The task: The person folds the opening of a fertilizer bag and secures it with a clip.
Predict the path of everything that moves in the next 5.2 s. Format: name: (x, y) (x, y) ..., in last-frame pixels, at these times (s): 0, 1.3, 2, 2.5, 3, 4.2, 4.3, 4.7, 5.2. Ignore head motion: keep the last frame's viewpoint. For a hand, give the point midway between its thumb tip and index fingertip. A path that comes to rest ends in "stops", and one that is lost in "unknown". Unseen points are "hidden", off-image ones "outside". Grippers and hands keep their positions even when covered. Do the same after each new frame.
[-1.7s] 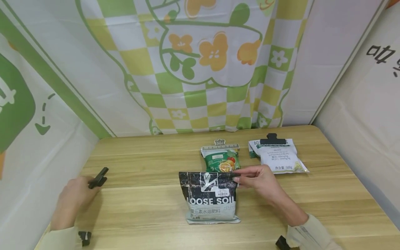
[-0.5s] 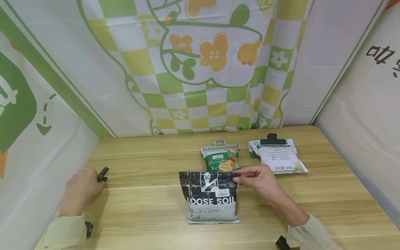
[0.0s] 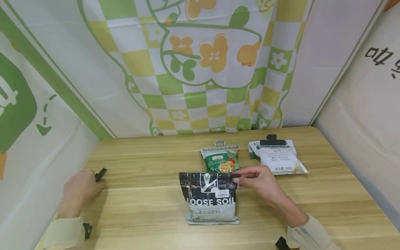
black bag clip: (99, 175) (130, 158) (156, 161) (173, 160) (191, 161) (209, 164) (210, 166) (211, 169) (213, 172)
left hand: (96, 183) (128, 160) (152, 157) (168, 155) (184, 159) (205, 164) (206, 165) (207, 168) (209, 168)

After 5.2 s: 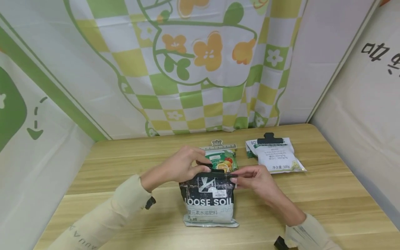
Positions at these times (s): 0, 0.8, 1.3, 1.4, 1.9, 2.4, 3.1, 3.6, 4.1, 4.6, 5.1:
black bag clip: (210, 172) (212, 178) (213, 179) (212, 179) (212, 179) (210, 180) (210, 181) (210, 181) (210, 181) (210, 180) (205, 174)
black and white Loose Soil fertilizer bag: (208, 200) (208, 204) (208, 205) (209, 206) (211, 208) (210, 208) (210, 208) (210, 208) (210, 208) (209, 207) (203, 203)
left hand: (206, 168) (207, 172) (208, 174) (207, 174) (207, 175) (188, 170) (180, 202) (192, 216) (192, 216) (191, 213) (185, 207)

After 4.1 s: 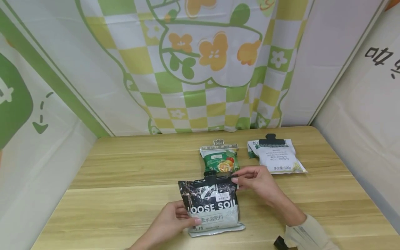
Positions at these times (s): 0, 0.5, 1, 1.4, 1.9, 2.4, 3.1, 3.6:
black bag clip: (211, 179) (212, 178) (207, 172) (200, 167) (187, 157) (177, 151) (169, 149) (171, 147)
black and white Loose Soil fertilizer bag: (211, 206) (210, 205) (205, 201) (198, 196) (185, 185) (175, 176) (167, 169) (168, 166)
left hand: (193, 214) (192, 211) (187, 204) (179, 198) (165, 188) (154, 178) (147, 170) (150, 166)
right hand: (227, 177) (227, 175) (223, 170) (217, 165) (203, 155) (191, 149) (181, 145) (183, 145)

